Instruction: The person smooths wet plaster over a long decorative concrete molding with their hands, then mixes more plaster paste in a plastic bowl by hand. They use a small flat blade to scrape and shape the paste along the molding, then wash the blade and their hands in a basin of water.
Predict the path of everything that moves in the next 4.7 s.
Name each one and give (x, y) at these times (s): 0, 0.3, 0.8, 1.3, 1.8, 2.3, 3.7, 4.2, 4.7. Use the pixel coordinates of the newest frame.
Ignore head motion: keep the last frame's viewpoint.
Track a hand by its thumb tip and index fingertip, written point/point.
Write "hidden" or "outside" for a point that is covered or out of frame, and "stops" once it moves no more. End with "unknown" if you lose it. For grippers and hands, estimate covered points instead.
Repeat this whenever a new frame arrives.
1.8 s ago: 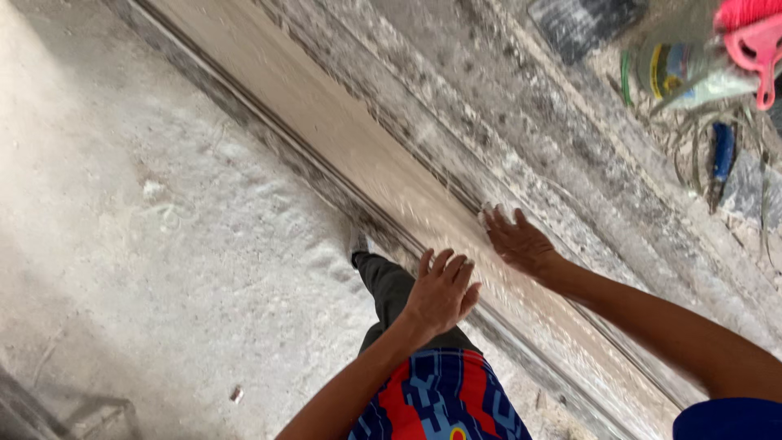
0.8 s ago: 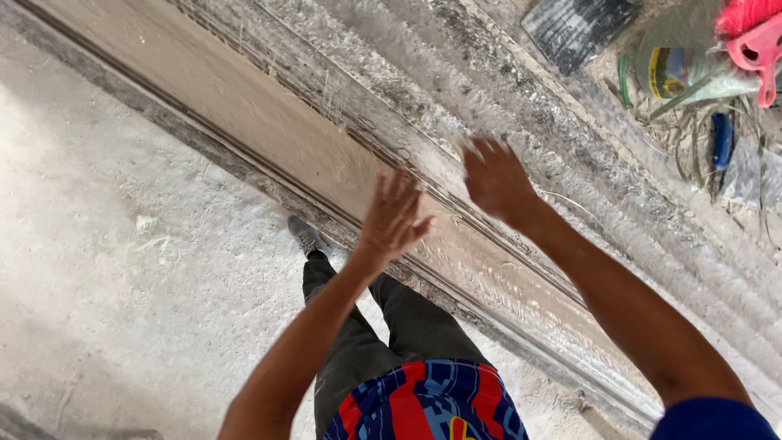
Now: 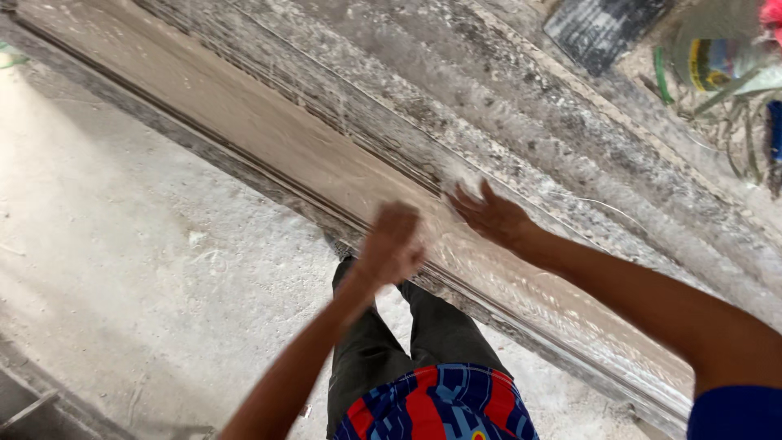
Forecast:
left hand: (424, 245)/(418, 216) (466, 225)/(454, 186) (346, 157)/(336, 124) (166, 22)/(142, 8) (228, 122)/(227, 104) (241, 80)/(231, 44) outside outside/(9, 30) (109, 126)/(128, 112)
right hand: (487, 206)/(448, 197) (419, 119)/(383, 132) (260, 22)/(262, 6) (411, 183)/(387, 154) (261, 74)/(234, 53) outside (178, 76)/(213, 54) (79, 38)/outside (230, 125)/(261, 88)

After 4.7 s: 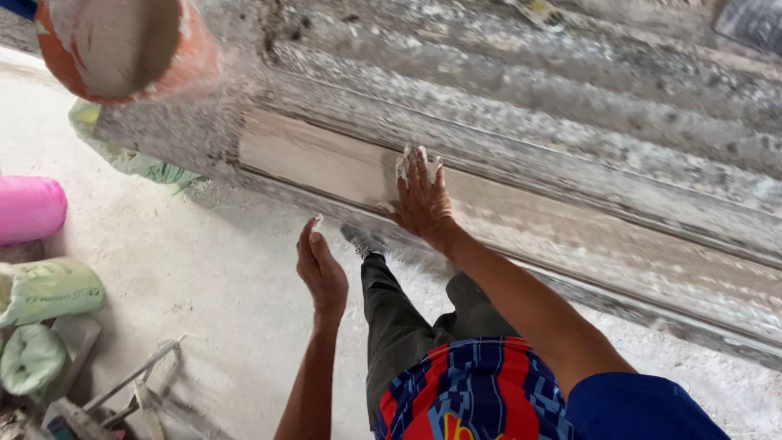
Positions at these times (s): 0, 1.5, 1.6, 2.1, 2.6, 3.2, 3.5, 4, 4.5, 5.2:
left hand: (313, 238)/(316, 222) outside outside outside outside outside outside outside/(717, 415) (469, 356)/(455, 332) (232, 242)/(245, 227)
right hand: (384, 209)/(401, 169) outside outside outside outside outside outside (707, 296)/(719, 249) (467, 225)/(481, 185) (253, 156)/(282, 127)

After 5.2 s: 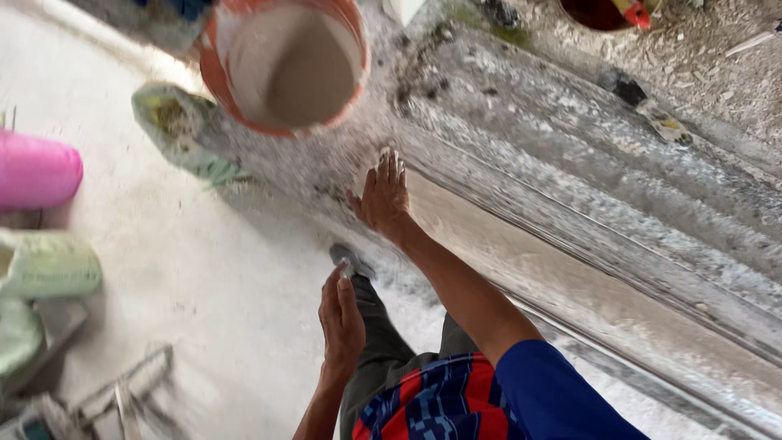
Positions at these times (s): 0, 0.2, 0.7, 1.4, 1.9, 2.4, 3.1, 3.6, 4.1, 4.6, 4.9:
left hand: (341, 283)/(343, 265) (297, 252)/(305, 236) (336, 212)/(332, 186) (280, 152)/(274, 130) outside outside outside outside outside outside outside
right hand: (348, 190)/(376, 164) (333, 177)/(352, 160) (413, 144)/(408, 162) (407, 187)/(416, 186) (334, 35)/(348, 23) outside outside outside outside outside outside

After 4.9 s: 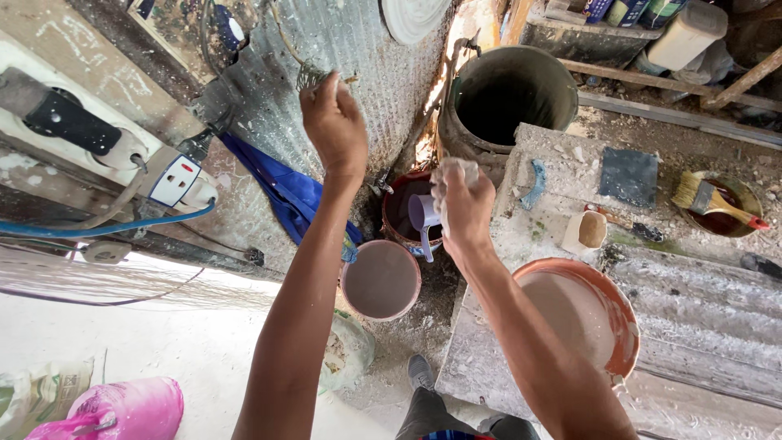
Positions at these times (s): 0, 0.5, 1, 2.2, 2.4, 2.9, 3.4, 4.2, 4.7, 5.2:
small wire loop: (440, 186) (475, 268) (590, 430) (558, 398) hidden hidden hidden hidden hidden hidden
left hand: (341, 89)/(338, 75) (445, 276)/(434, 257) outside/(593, 433) (561, 401)/(555, 403) (551, 361)/(548, 361) (550, 355)/(556, 364) (543, 354)/(545, 363) (554, 374)/(547, 374) (572, 376)/(552, 377) (571, 363)/(536, 342)
right hand: (447, 169)/(441, 174) (511, 273)/(505, 289) (605, 431)/(609, 436) (565, 416)/(559, 400) (561, 370)/(560, 361) (558, 369)/(550, 330) (559, 376)/(556, 356) (597, 392)/(613, 374) (585, 400)/(590, 399) (567, 409)/(578, 374)

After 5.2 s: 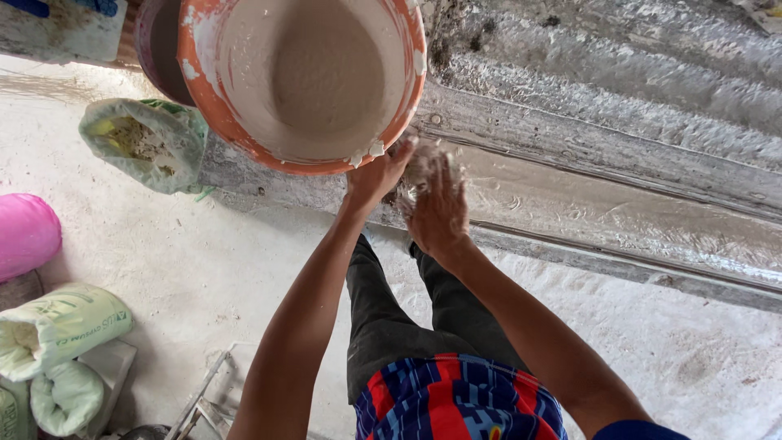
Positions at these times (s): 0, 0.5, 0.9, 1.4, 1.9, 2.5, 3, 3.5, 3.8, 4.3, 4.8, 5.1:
orange plastic bucket: (302, 76) (302, 76) (302, 76) (302, 76) (302, 76) (279, 30) (285, 22) (316, 35) (319, 37) (324, 41) (321, 48) (325, 32)
left hand: (417, 144)/(383, 120) (410, 150)/(383, 138) (417, 187)/(394, 150) (389, 186)/(372, 143) (359, 203)/(331, 171) (244, 43)/(223, 27) (246, 34)/(245, 14) (272, 53)/(264, 32) (273, 52)/(268, 31) (275, 47)/(271, 29) (280, 74)/(281, 53) (274, 40)/(287, 30)
right hand: (400, 197)/(425, 157) (397, 197)/(423, 161) (533, 198)/(552, 179) (462, 152)/(478, 160) (549, 196)/(567, 168) (355, 19)/(379, 27) (330, 97)/(334, 85) (337, 138)/(342, 131) (327, 88)/(336, 86) (331, 80)/(340, 83) (403, 70)/(408, 65) (357, 137)/(358, 135)

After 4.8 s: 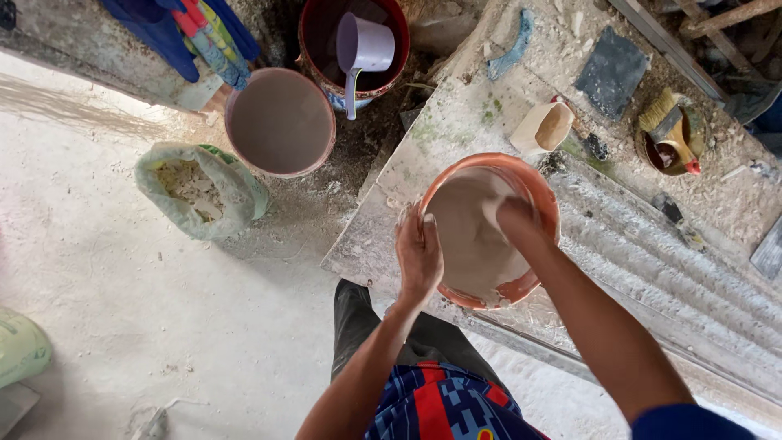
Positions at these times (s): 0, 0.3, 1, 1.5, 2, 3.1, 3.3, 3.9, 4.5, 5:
orange plastic bucket: (489, 230) (488, 219) (494, 222) (493, 226) (493, 221) (502, 231) (518, 260) (517, 281) (557, 316) (676, 381)
left hand: (432, 221)/(427, 202) (429, 195)/(432, 186) (436, 174)/(453, 181) (441, 177)/(441, 205) (448, 186)/(451, 183) (414, 219)/(405, 228) (437, 247)/(431, 256) (436, 271)/(435, 276) (467, 296)/(466, 305) (577, 342)/(580, 352)
right hand: (487, 222)/(487, 217) (442, 257)/(438, 253) (487, 199)/(486, 188) (484, 199)/(478, 188) (495, 204)/(488, 190) (518, 202)/(525, 203) (510, 222)/(509, 220) (481, 221)/(486, 225) (496, 234)/(496, 240) (587, 275)/(589, 280)

